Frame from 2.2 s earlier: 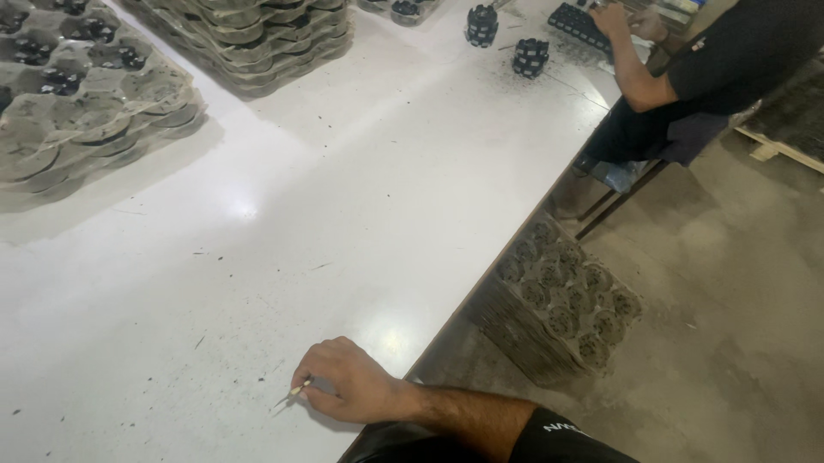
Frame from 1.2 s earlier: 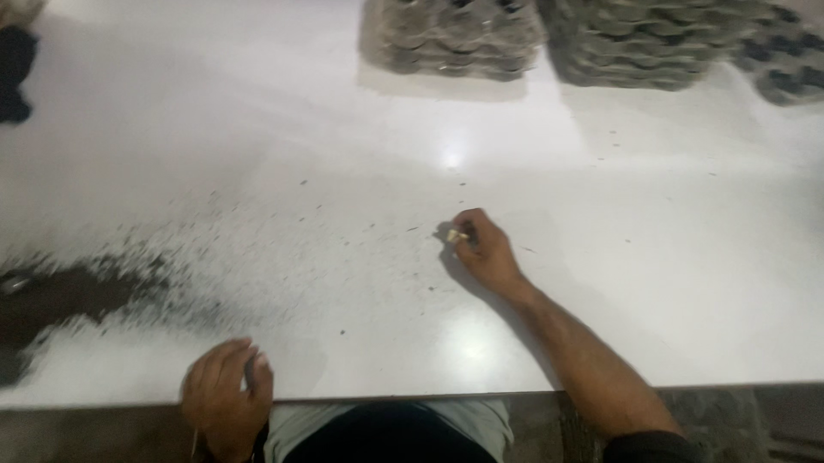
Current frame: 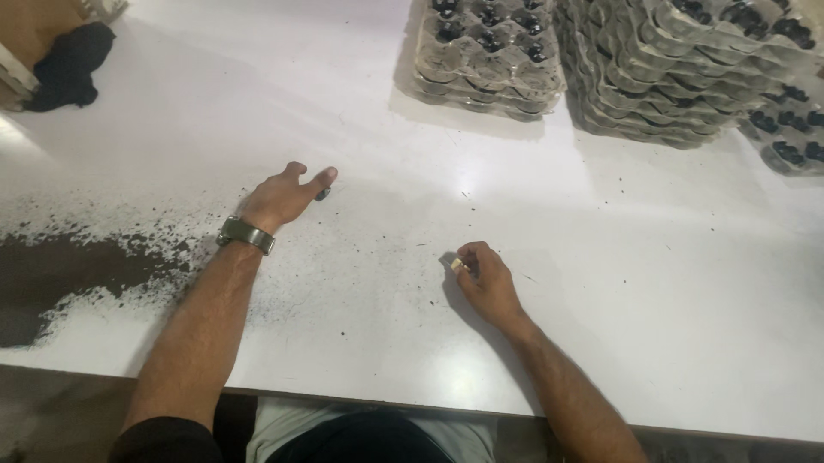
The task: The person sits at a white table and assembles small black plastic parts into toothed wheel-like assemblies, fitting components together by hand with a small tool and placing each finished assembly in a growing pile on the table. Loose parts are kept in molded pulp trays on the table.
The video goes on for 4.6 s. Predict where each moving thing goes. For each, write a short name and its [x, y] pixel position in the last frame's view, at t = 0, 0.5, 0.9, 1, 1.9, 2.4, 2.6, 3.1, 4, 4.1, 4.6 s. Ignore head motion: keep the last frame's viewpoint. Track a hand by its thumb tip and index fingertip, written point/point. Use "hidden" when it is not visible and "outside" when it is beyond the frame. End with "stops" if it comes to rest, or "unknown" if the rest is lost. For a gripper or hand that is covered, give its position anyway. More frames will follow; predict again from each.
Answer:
small blade tool with taped handle: [457, 264] [464, 255] [458, 269] [428, 318] [406, 344] [410, 376] [402, 389] [403, 395] stops
small black round plastic part: [322, 192] [337, 194] [390, 349] [386, 353] [393, 362] stops
left hand: [339, 180]/[303, 166] [351, 208]/[343, 195] [390, 361]/[398, 341] [382, 367]/[395, 343] [368, 379]/[380, 360] [379, 380]/[375, 364] [378, 377]/[376, 363] [378, 377]/[379, 369] [378, 377]/[377, 368] [378, 378]/[377, 368] [385, 383]/[382, 377]
right hand: [458, 267]/[465, 252] [464, 256]/[472, 242] [464, 279]/[457, 275] [431, 331]/[425, 318] [384, 376]/[402, 352] [402, 388]/[406, 372] [399, 391]/[404, 378] [396, 389]/[399, 377] [399, 392]/[401, 389] stops

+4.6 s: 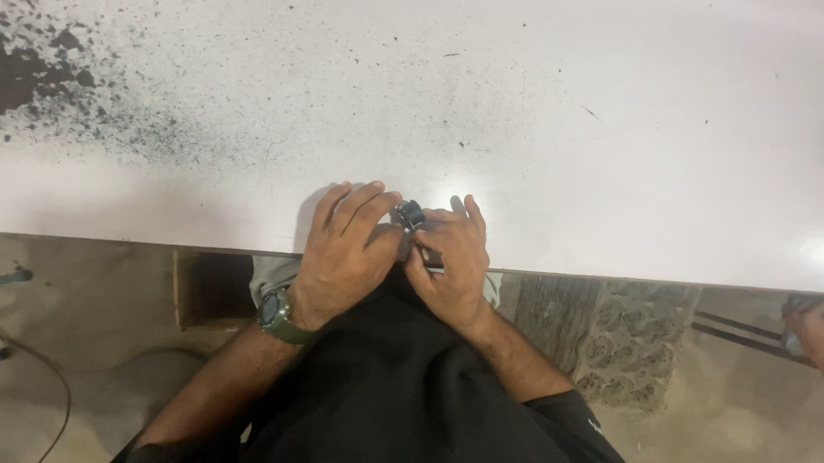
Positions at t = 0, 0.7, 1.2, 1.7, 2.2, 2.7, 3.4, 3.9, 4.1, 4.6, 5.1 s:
small blade tool with taped handle: [422, 253] [417, 255] [424, 257] [447, 194] [423, 201] [425, 204] [417, 262] [426, 268] [426, 269] [511, 187] [474, 184]
small black round plastic part: [408, 215] [408, 216] [409, 216] [405, 213] [399, 218] [396, 222] [404, 235] [409, 235] [409, 237] [657, 73] [657, 73]
left hand: [399, 235]/[395, 230] [391, 227]/[392, 220] [391, 228]/[395, 216] [382, 225]/[381, 196] [392, 230]/[392, 221] [376, 230]/[373, 223] [389, 238]/[379, 233] [392, 244]/[385, 237] [392, 246]/[386, 239] [210, 45]/[181, 2] outside
right hand: [413, 243]/[420, 236] [414, 251]/[417, 247] [415, 242]/[415, 240] [423, 235]/[432, 205] [402, 240]/[414, 213] [403, 240]/[414, 213] [410, 259]/[418, 248] [418, 259]/[418, 251] [418, 259]/[419, 251] [497, 195]/[507, 183] [473, 206]/[464, 197]

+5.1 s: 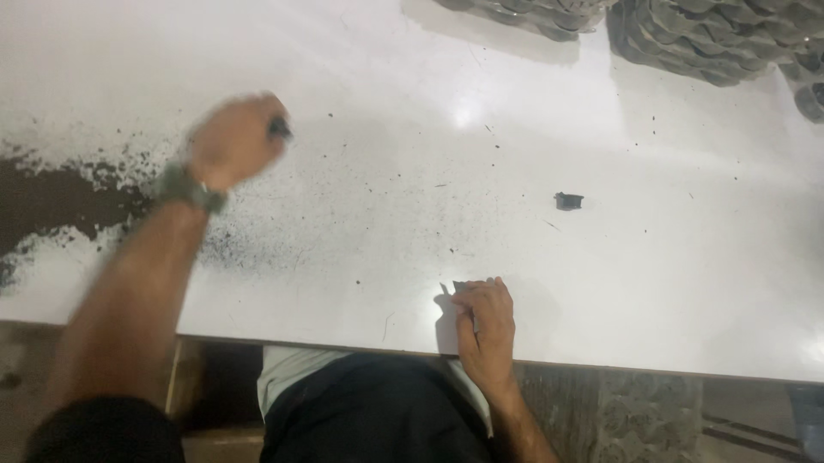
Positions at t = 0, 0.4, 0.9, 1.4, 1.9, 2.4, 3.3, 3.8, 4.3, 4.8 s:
small blade tool with taped handle: [461, 288] [432, 294] [417, 302] [415, 305] [405, 356] [401, 355] [405, 367] [403, 355] [413, 300] [411, 308]
small black round plastic part: [278, 127] [402, 311] [390, 317] stops
left hand: [291, 142]/[297, 131] [398, 328]/[404, 300] [370, 340]/[385, 295] [376, 333]/[376, 327] [376, 337]/[377, 330] [382, 335]/[379, 334] [377, 328]/[377, 325] [379, 328]/[381, 321] [368, 322]/[371, 305] [368, 334]/[371, 325]
right hand: [462, 307]/[454, 299] [408, 342]/[421, 300] [396, 340]/[411, 315] [392, 340]/[409, 318] [397, 351]/[403, 341] [391, 350]/[395, 341] [395, 353]/[398, 349] [398, 345]/[395, 337] [393, 338]/[402, 305] [389, 343]/[402, 319]

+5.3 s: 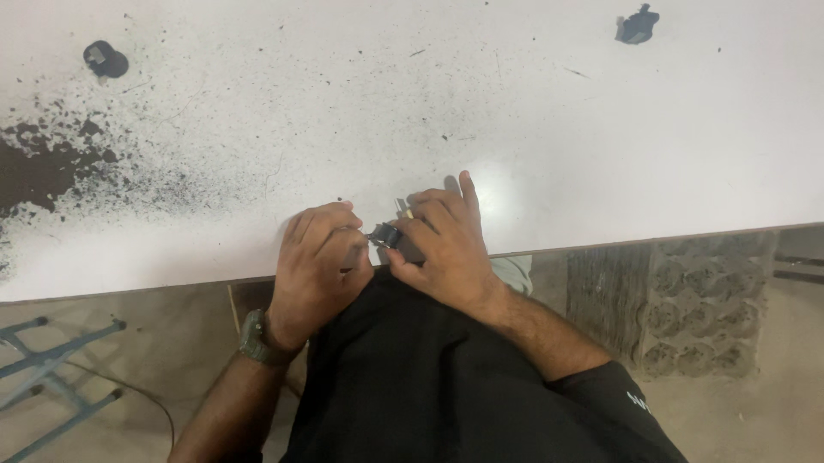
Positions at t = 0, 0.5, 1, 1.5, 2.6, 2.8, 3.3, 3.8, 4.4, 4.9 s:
small blade tool with taped handle: [406, 212] [404, 214] [416, 261] [428, 267] [446, 190] [452, 198] [443, 256] [441, 262] [444, 275] [442, 267]
small black round plastic part: [385, 235] [387, 239] [401, 238] [412, 233] [576, 73] stops
small black round plastic part: [106, 59] [106, 59] [106, 59] hidden hidden [434, 220] [418, 224] [415, 224] stops
left hand: [361, 245]/[358, 240] [370, 243]/[365, 235] [386, 250]/[376, 247] [392, 252]/[382, 249] [413, 235]/[430, 219] [411, 237]/[423, 218] [410, 243]/[406, 235] [415, 243]/[409, 244] [408, 238]/[406, 231] [405, 239]/[408, 229]
right hand: [391, 256]/[397, 227] [394, 258]/[395, 229] [411, 261]/[412, 250] [419, 257]/[413, 253] [441, 233]/[439, 202] [434, 235]/[441, 204] [438, 251]/[443, 246] [430, 251]/[434, 245] [432, 255]/[433, 255] [432, 246]/[428, 246]

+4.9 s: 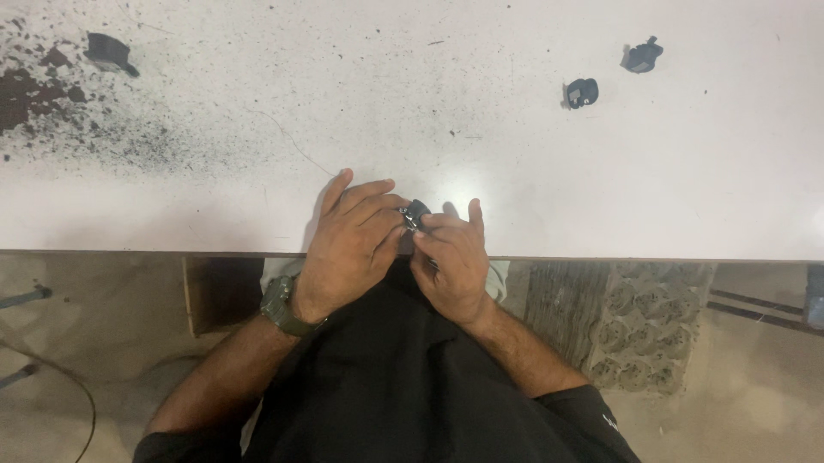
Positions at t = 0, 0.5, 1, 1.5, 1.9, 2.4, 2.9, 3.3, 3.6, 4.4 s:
small blade tool with taped handle: [430, 262] [433, 194] [429, 202] [424, 202] [420, 260] [432, 263] [539, 186] [470, 196] [427, 197] [425, 204]
small black round plastic part: [415, 215] [412, 213] [408, 220] [403, 223] [411, 226] [417, 224] [577, 115] stops
small black round plastic part: [109, 51] [109, 51] [109, 51] [109, 51] [109, 51] [109, 51] [109, 51] [338, 175] [387, 220] [400, 222]
left hand: [398, 230]/[403, 221] [384, 221]/[387, 199] [385, 236]/[388, 226] [380, 228]/[378, 224] [395, 236]/[387, 233] [398, 238]/[389, 234] [118, 81]/[118, 20] [332, 191]/[334, 164] [382, 238]/[381, 204] [368, 303]/[352, 255]
right hand: [421, 241]/[420, 240] [413, 237]/[424, 205] [406, 238]/[418, 212] [405, 243]/[414, 213] [414, 258]/[422, 250] [424, 253]/[424, 247] [533, 196]/[546, 189] [474, 219]/[460, 207] [403, 248]/[411, 206] [400, 244]/[416, 215]

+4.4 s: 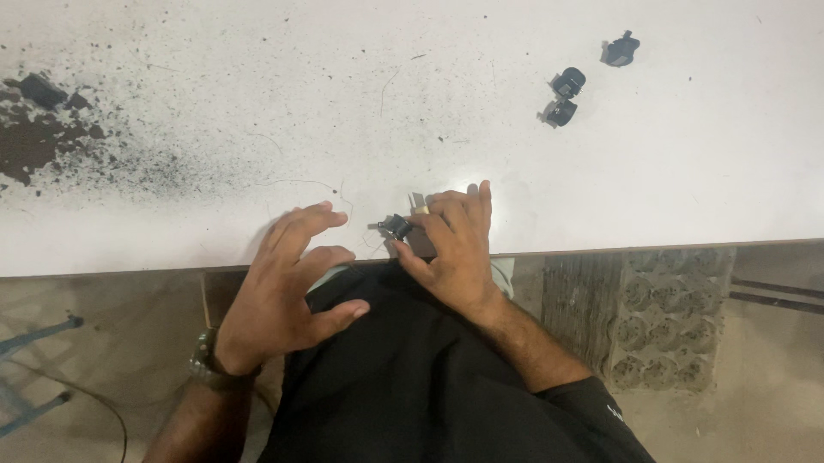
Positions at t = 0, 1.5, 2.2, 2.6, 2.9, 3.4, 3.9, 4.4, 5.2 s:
small blade tool with taped handle: [420, 208] [413, 260] [411, 258] [416, 204] [410, 215] [412, 214] [410, 216] [410, 219] [424, 264]
left hand: [369, 305]/[350, 260] [381, 243]/[379, 238] [379, 245]/[379, 240] [374, 234]/[368, 211] [372, 237]/[372, 227] [370, 247]/[370, 242] [371, 243]/[371, 239] [378, 240]/[380, 236] [400, 248]/[391, 242]
right hand: [399, 249]/[411, 219] [405, 256]/[408, 246] [403, 249]/[400, 242] [400, 244]/[402, 210] [399, 253]/[393, 224] [394, 252]/[399, 226] [394, 256]/[397, 231] [394, 258]/[400, 231] [417, 258]/[420, 251]

